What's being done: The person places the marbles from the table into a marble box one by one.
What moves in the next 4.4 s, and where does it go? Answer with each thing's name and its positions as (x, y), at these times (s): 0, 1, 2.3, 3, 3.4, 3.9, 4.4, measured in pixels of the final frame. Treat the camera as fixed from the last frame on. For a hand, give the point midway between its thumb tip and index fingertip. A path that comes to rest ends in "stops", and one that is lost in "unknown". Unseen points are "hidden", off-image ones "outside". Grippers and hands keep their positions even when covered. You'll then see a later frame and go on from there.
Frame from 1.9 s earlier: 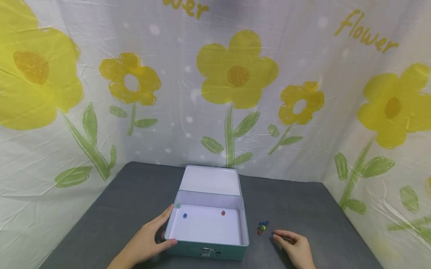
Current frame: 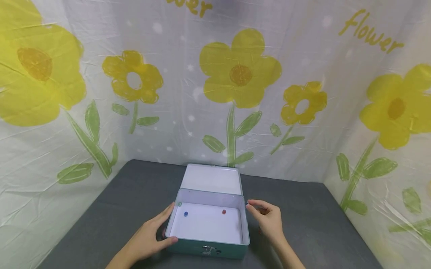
blue glass marble: (246, 203) (223, 197) (210, 205) (208, 214) stops
right hand: (244, 204) (220, 197) (207, 205) (209, 203) (213, 204) (231, 206) (253, 211)

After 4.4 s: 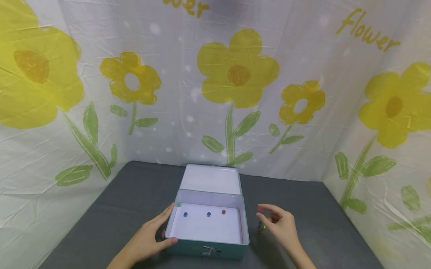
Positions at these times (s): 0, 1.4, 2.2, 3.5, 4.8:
yellow glass marble: (263, 227) (263, 227) (262, 226) (268, 218) (242, 206)
right hand: (253, 211) (261, 226) (258, 226) (264, 219) (237, 207)

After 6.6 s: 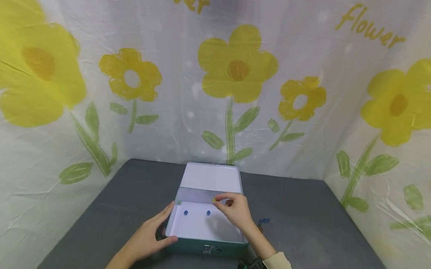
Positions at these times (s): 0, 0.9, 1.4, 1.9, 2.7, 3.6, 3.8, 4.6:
yellow glass marble: (214, 200) (210, 209) (200, 218) stops
right hand: (210, 201) (207, 208) (209, 205) (212, 203) (236, 202) (261, 207) (264, 211) (265, 219)

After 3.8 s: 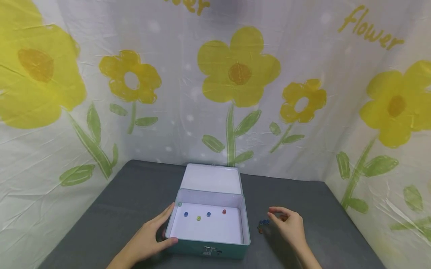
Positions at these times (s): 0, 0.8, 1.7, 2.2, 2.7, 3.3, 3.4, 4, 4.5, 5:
blue glass marble: (268, 222) (268, 222) (267, 221) (267, 221) (267, 219) (273, 211) (274, 210) (262, 205) (250, 202) (235, 201)
right hand: (264, 211) (265, 220) (264, 220) (263, 220) (264, 220) (268, 211) (268, 210) (258, 206) (246, 203) (231, 202)

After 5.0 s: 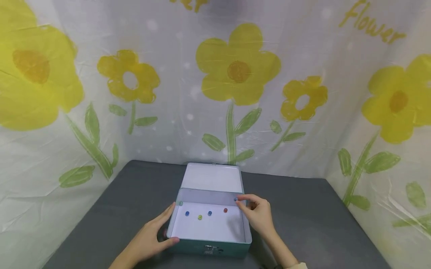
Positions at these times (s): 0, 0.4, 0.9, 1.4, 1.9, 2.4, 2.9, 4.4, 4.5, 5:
blue glass marble: (236, 200) (228, 197) (219, 195) (211, 199) (211, 205) (211, 207) (185, 203) stops
right hand: (232, 200) (223, 198) (217, 197) (210, 198) (210, 204) (211, 203) (213, 199) (266, 207) (266, 210) (264, 218)

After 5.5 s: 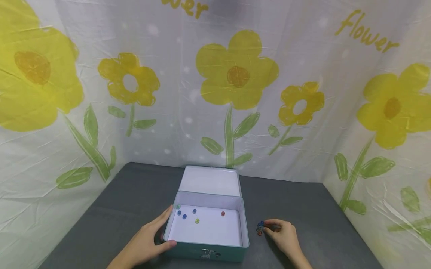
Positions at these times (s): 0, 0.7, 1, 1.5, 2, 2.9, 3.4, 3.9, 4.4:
blue glass marble: (263, 223) (262, 222) (261, 221) (262, 221) (263, 217) (261, 207) (246, 203) (233, 199) (221, 196)
right hand: (259, 225) (259, 222) (258, 221) (259, 221) (260, 218) (257, 208) (243, 204) (230, 200) (218, 197)

